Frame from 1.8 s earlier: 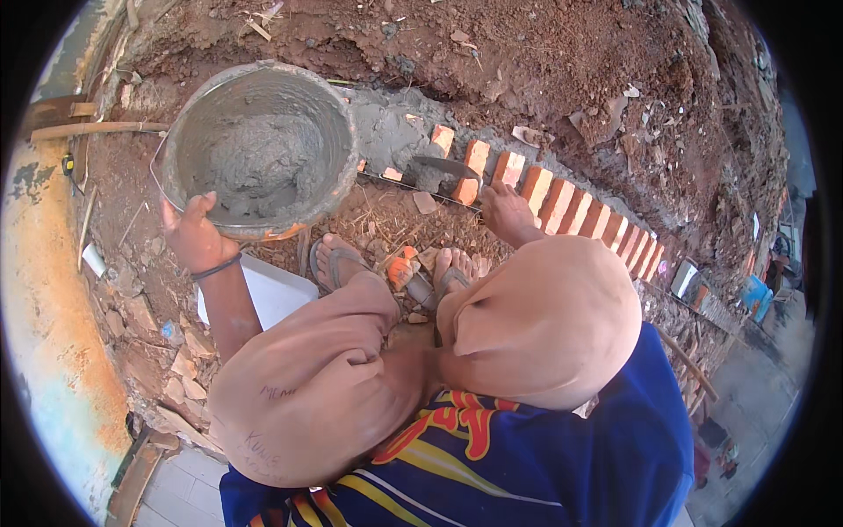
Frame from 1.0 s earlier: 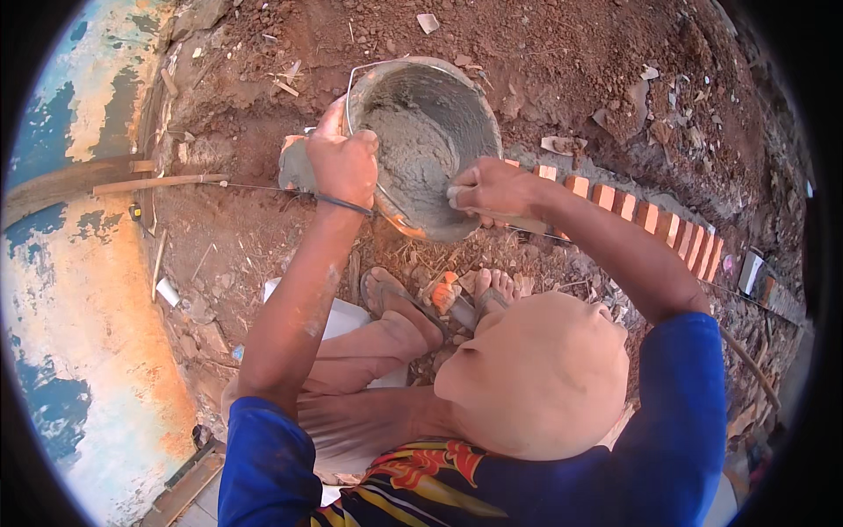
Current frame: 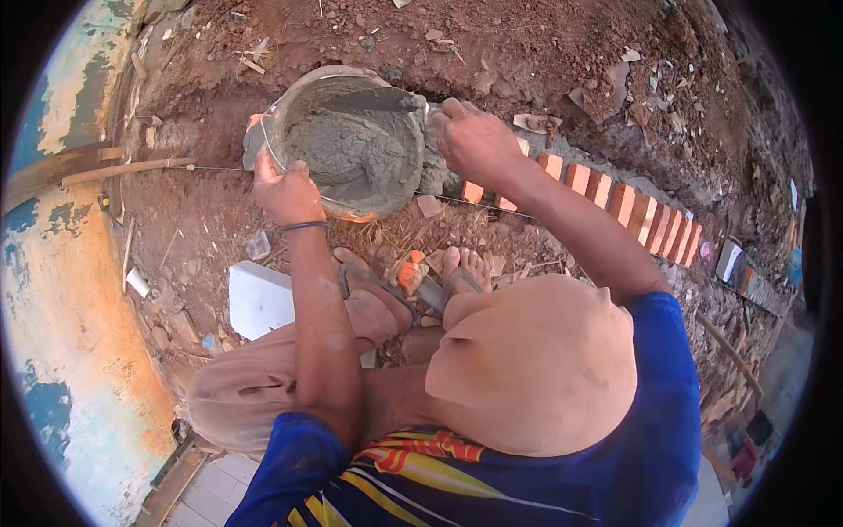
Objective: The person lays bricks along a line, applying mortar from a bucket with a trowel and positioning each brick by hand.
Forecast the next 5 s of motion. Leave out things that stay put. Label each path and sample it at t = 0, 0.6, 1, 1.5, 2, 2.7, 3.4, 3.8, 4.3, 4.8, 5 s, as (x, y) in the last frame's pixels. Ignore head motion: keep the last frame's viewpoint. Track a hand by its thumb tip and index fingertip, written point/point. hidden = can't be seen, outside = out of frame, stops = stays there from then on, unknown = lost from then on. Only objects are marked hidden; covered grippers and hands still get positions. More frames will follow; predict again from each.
orange mortar bucket: (349, 142) (370, 146) (319, 135) (315, 151) (325, 152) (300, 150) (360, 135) (393, 147) (317, 141) (317, 148) (317, 149)
metal trowel with wooden handle: (385, 100) (410, 172) (484, 170) (482, 126) (502, 118) (476, 175) (381, 106) (406, 180) (456, 155) (493, 185) (509, 147)
left hand: (300, 163)/(278, 133) (317, 160)/(294, 128) (280, 164)/(258, 142) (271, 182)/(253, 166) (285, 181)/(263, 158) (256, 181)/(237, 165) (316, 153)/(298, 122) (348, 156)/(334, 127) (277, 166)/(258, 146) (269, 182)/(249, 166) (272, 179)/(253, 162)
right hand: (446, 137)/(441, 124) (442, 204)/(434, 203) (519, 209)/(514, 192) (516, 153)/(515, 142) (538, 167)/(541, 154) (486, 213)/(494, 206) (433, 134)/(433, 118) (446, 192)/(440, 198) (513, 165)/(514, 153) (510, 207)/(516, 215) (522, 182)/(524, 190)

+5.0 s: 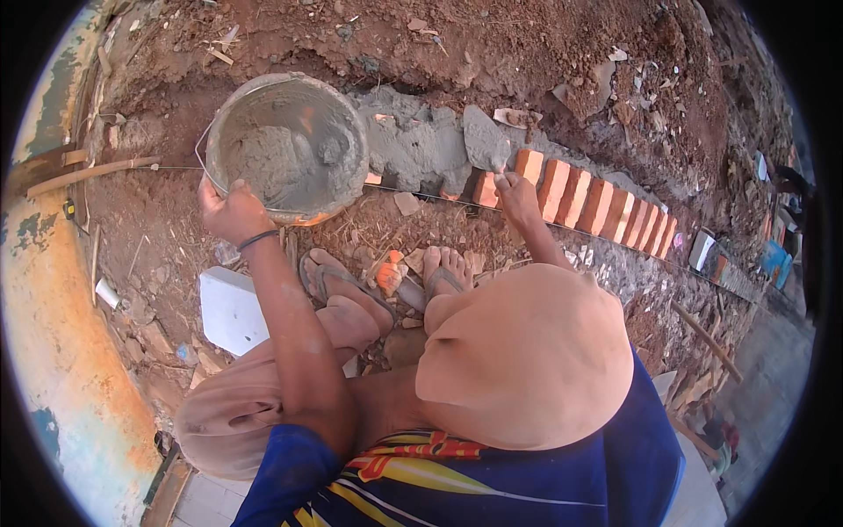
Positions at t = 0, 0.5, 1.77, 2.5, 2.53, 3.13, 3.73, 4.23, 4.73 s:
orange mortar bucket: (287, 148) (277, 154) (266, 156) (252, 179) (252, 178) (299, 145) (343, 127) (248, 162) (316, 140)
metal trowel with wooden handle: (486, 142) (460, 114) (443, 152) (407, 158) (415, 163) (377, 106) (395, 173) (399, 135) (333, 121)
left hand: (239, 183)/(218, 164) (232, 193)/(209, 174) (225, 192)/(205, 176) (212, 207)/(193, 196) (213, 206)/(193, 195) (258, 166)/(235, 146) (292, 150)/(274, 124) (218, 190)/(194, 175) (270, 161)/(250, 132)
right hand: (500, 177)/(501, 186) (492, 129)/(496, 125) (465, 177)/(472, 180) (449, 175)/(450, 167) (458, 179)/(460, 171) (439, 138)/(438, 120) (456, 186)/(454, 189) (441, 181)/(443, 163) (379, 133)/(379, 129)

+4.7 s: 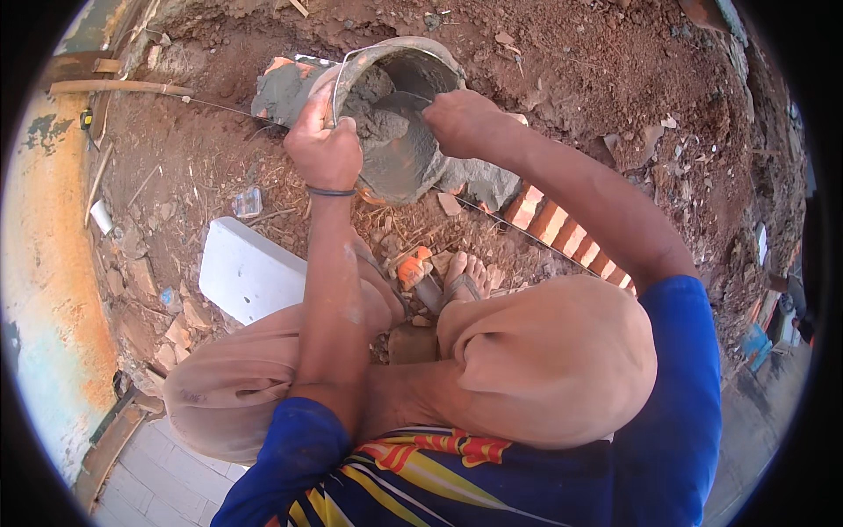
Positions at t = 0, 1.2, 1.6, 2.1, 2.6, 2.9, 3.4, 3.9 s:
orange mortar bucket: (393, 116) (333, 115) (319, 120) (334, 115) (333, 105) (329, 107) (276, 96) (128, 109)
metal trowel with wooden handle: (406, 103) (492, 166) (462, 144) (446, 175) (526, 175) (451, 171) (477, 159) (654, 359)
left hand: (339, 122)/(325, 86) (277, 133)/(259, 115) (272, 136)/(254, 117) (269, 140)/(249, 124) (266, 130)/(247, 112) (262, 134)/(241, 119) (219, 133)/(187, 127) (58, 175)/(47, 172)
right hand: (449, 129)/(447, 125) (514, 210)/(519, 197) (492, 196)/(493, 183) (466, 208)/(474, 203) (520, 216)/(519, 218) (474, 206)/(477, 208) (501, 201)/(507, 195) (636, 396)/(630, 400)

